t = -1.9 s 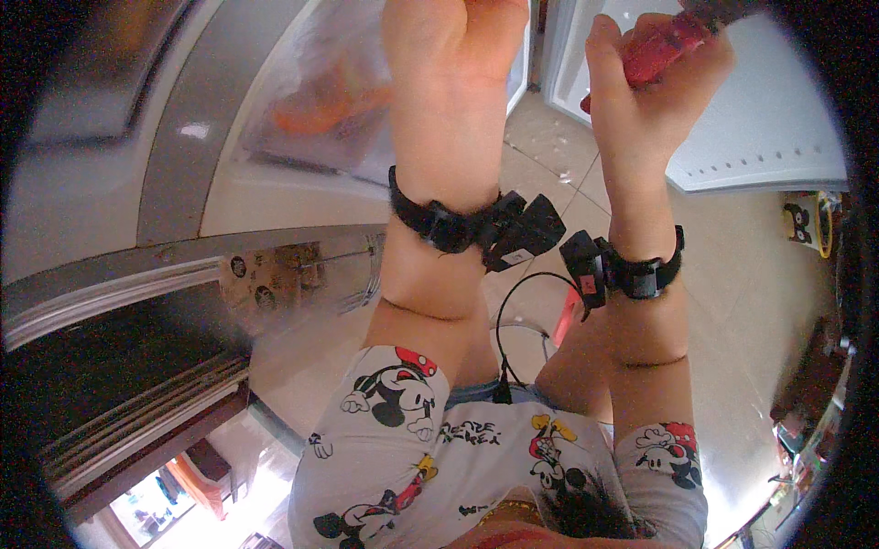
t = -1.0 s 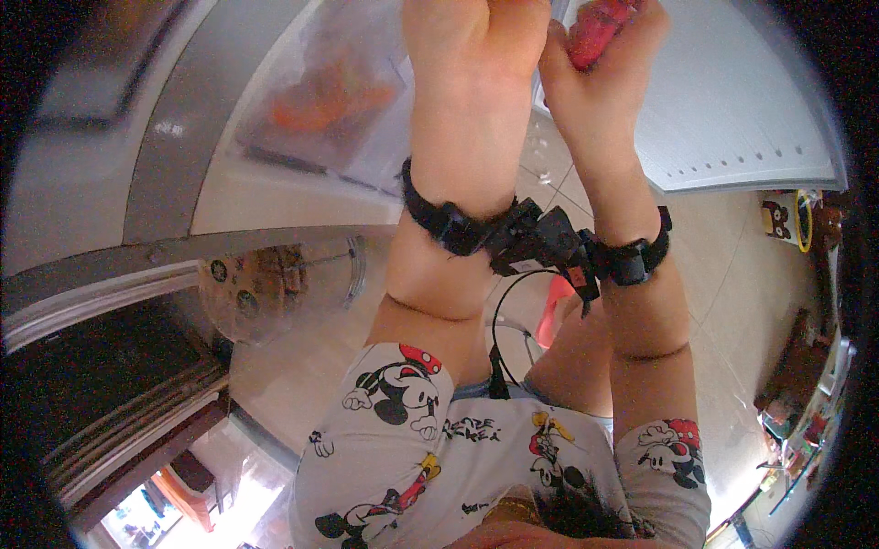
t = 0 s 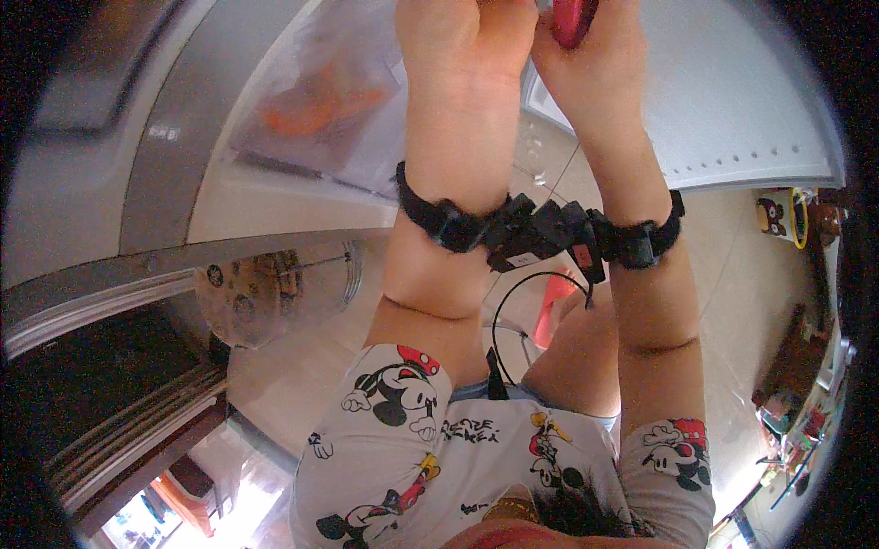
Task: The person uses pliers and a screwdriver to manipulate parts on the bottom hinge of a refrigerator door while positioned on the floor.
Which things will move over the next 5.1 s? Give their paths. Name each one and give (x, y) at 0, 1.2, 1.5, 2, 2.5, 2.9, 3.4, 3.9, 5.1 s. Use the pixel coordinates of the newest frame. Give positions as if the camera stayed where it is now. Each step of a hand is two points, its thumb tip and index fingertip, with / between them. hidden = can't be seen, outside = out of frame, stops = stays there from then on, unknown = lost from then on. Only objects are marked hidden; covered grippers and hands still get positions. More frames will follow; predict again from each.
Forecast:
red-handled pliers: (574, 14) (575, 61) (599, 65) (635, 76) (640, 83) (646, 89) (629, 96) (567, 97) (533, 97)
orange and black screwdriver: hidden (466, 17) (420, 22) (405, 21) (435, 34) (399, 42) (402, 57) (370, 105) (353, 51)
left hand: outside outside (375, 11)/outside (353, 13)/outside (387, 17)/(411, 5) (335, 19)/(362, 9) (357, 34)/(377, 25) (342, 60)/(359, 49) (320, 15)/outside
right hand: (563, 6)/outside (531, 84)/(586, 28) (551, 78)/(617, 25) (586, 69)/(671, 32) (599, 79)/(675, 40) (611, 70)/(689, 44) (602, 78)/(671, 39) (534, 111)/(580, 48) (499, 125)/(538, 52)

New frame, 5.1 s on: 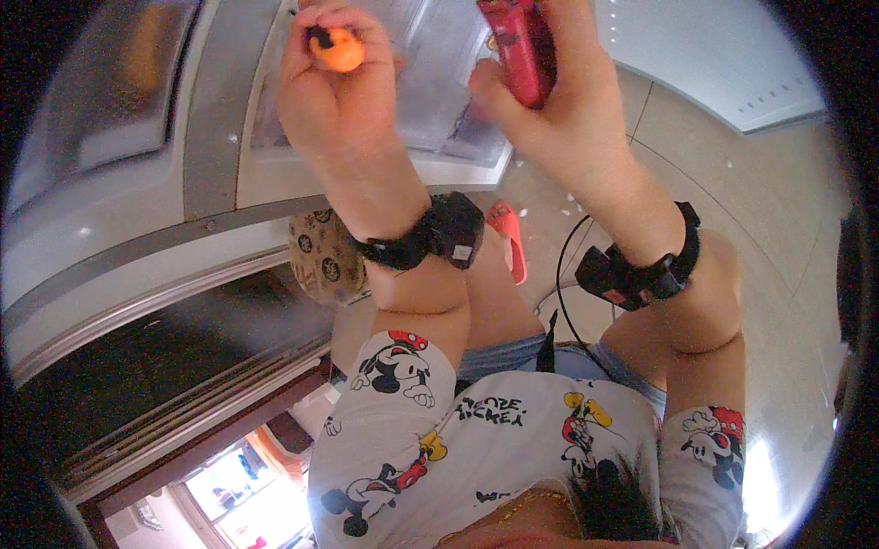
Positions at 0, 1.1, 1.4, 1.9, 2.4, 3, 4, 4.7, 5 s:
red-handled pliers: (516, 36) (551, 22) (529, 28) (470, 107) (498, 78) (497, 56) (552, 3) outside outside
orange and black screwdriver: (331, 45) (366, 85) (357, 83) (382, 71) (395, 67) (374, 73) (458, 48) outside outside
left hand: (281, 30)/(291, 3) (329, 49)/(351, 25) (324, 50)/(346, 26) (349, 35)/(383, 21) (364, 35)/(399, 20) (347, 44)/(373, 22) (433, 7)/outside outside outside
right hand: (491, 78)/outside (516, 64)/outside (505, 80)/outside (500, 134)/(468, 75) (519, 113)/(496, 55) (511, 104)/(494, 34) (540, 61)/outside (528, 37)/outside (507, 6)/outside

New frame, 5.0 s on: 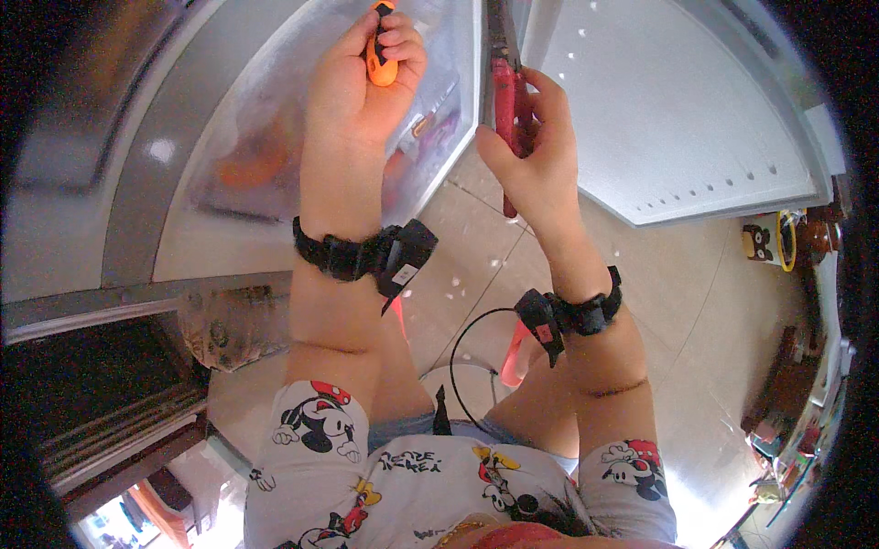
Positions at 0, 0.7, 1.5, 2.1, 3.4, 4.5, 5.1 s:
red-handled pliers: (507, 85) (538, 93) (597, 104) (607, 32) (547, 9) (613, 101) (611, 84)
orange and black screwdriver: (380, 41) (416, 28) outside outside outside (487, 34) hidden
left hand: (356, 17)/outside (398, 19)/outside outside outside outside (493, 10)/(482, 0) outside
right hand: (474, 129)/(518, 75) (490, 135)/(518, 89) (545, 141)/(574, 89) (554, 64)/(582, 16) (507, 44)/(548, 6) (551, 115)/(590, 86) (534, 102)/(588, 68)

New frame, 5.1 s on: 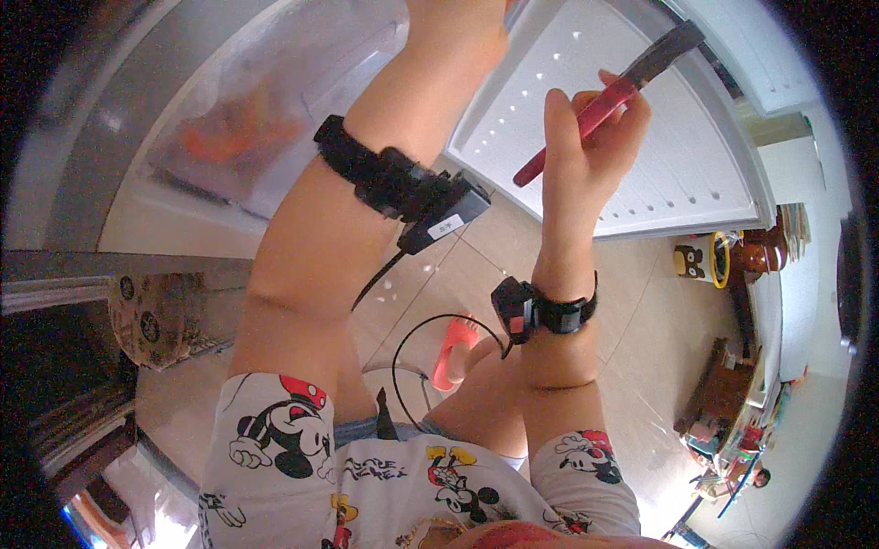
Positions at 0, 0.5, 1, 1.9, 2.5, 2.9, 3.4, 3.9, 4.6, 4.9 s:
red-handled pliers: (618, 92) (600, 31) (593, 57) (499, 170) (517, 178) (526, 172) (488, 142) (477, 153) (515, 129) (510, 136)
orange and black screwdriver: hidden hidden outside (442, 180) (478, 202) (482, 201) (440, 195) (409, 107) (433, 72) (398, 84)
left hand: outside outside outside (443, 190)/(446, 155) (316, 76)/(335, 69) (337, 75)/(368, 76) (439, 181)/(433, 146) (386, 91)/(410, 85) (398, 45)/(386, 42) (376, 67)/(376, 69)
right hand: (544, 92)/(598, 75) (527, 22)/(582, 3) (527, 54)/(581, 38) (464, 169)/(473, 164) (489, 172)/(495, 166) (490, 167)/(495, 158) (451, 139)/(451, 125) (451, 146)/(447, 140) (495, 125)/(500, 106) (490, 139)/(498, 110)

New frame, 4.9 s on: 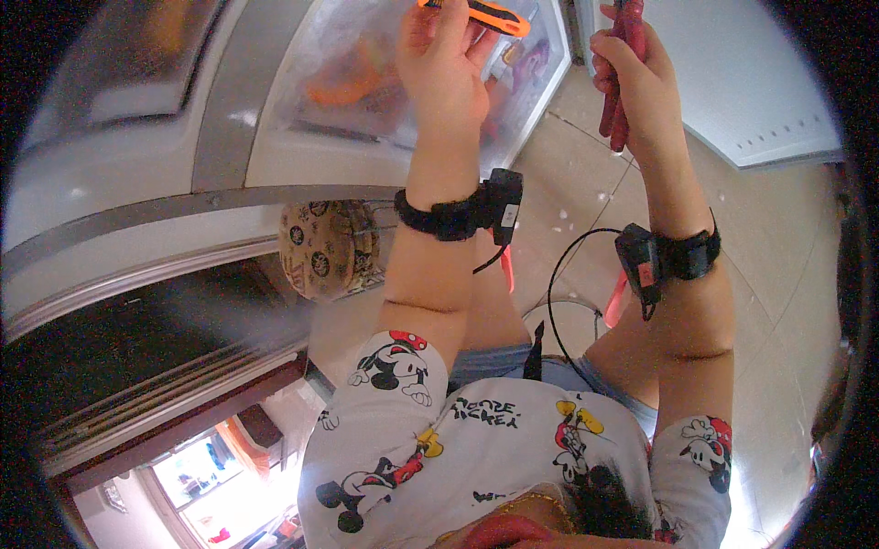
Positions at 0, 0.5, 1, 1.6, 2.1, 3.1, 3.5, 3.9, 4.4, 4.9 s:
red-handled pliers: (625, 41) (657, 32) hidden outside outside (657, 28) (622, 28) (636, 20) (557, 27) (553, 25)
orange and black screwdriver: (478, 12) outside outside hidden hidden hidden hidden hidden hidden hidden
left hand: (446, 4)/(447, 6) outside outside outside outside outside outside outside outside outside
right hand: (602, 46)/(601, 15) (625, 45)/(633, 10) outside outside (552, 17)/outside (609, 35)/outside (581, 30)/outside (602, 7)/outside (511, 23)/outside (511, 21)/(507, 2)

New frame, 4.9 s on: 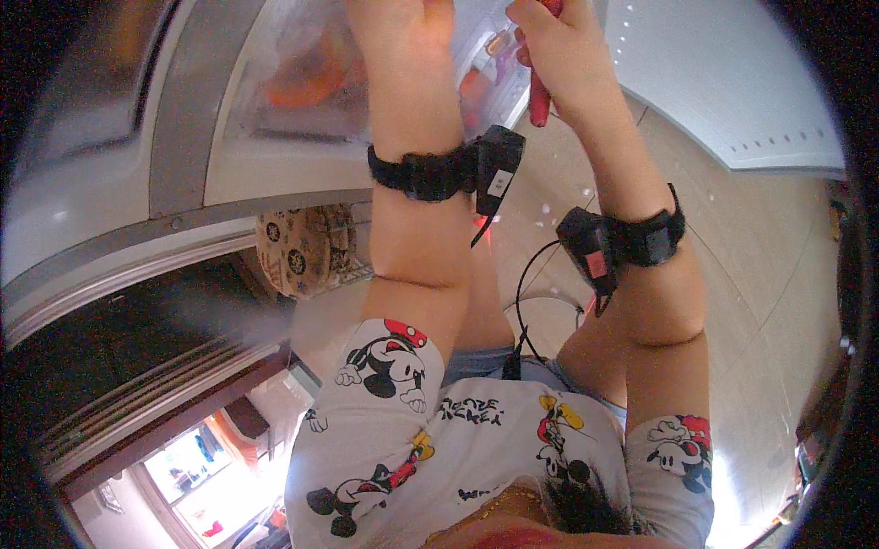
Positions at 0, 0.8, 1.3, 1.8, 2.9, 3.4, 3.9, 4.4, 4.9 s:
red-handled pliers: (545, 22) (534, 42) (515, 25) outside outside outside outside outside outside
right hand: (501, 17)/outside (498, 18)/(505, 7) (492, 8)/outside outside outside outside (447, 8)/outside (444, 2)/outside (437, 4)/outside

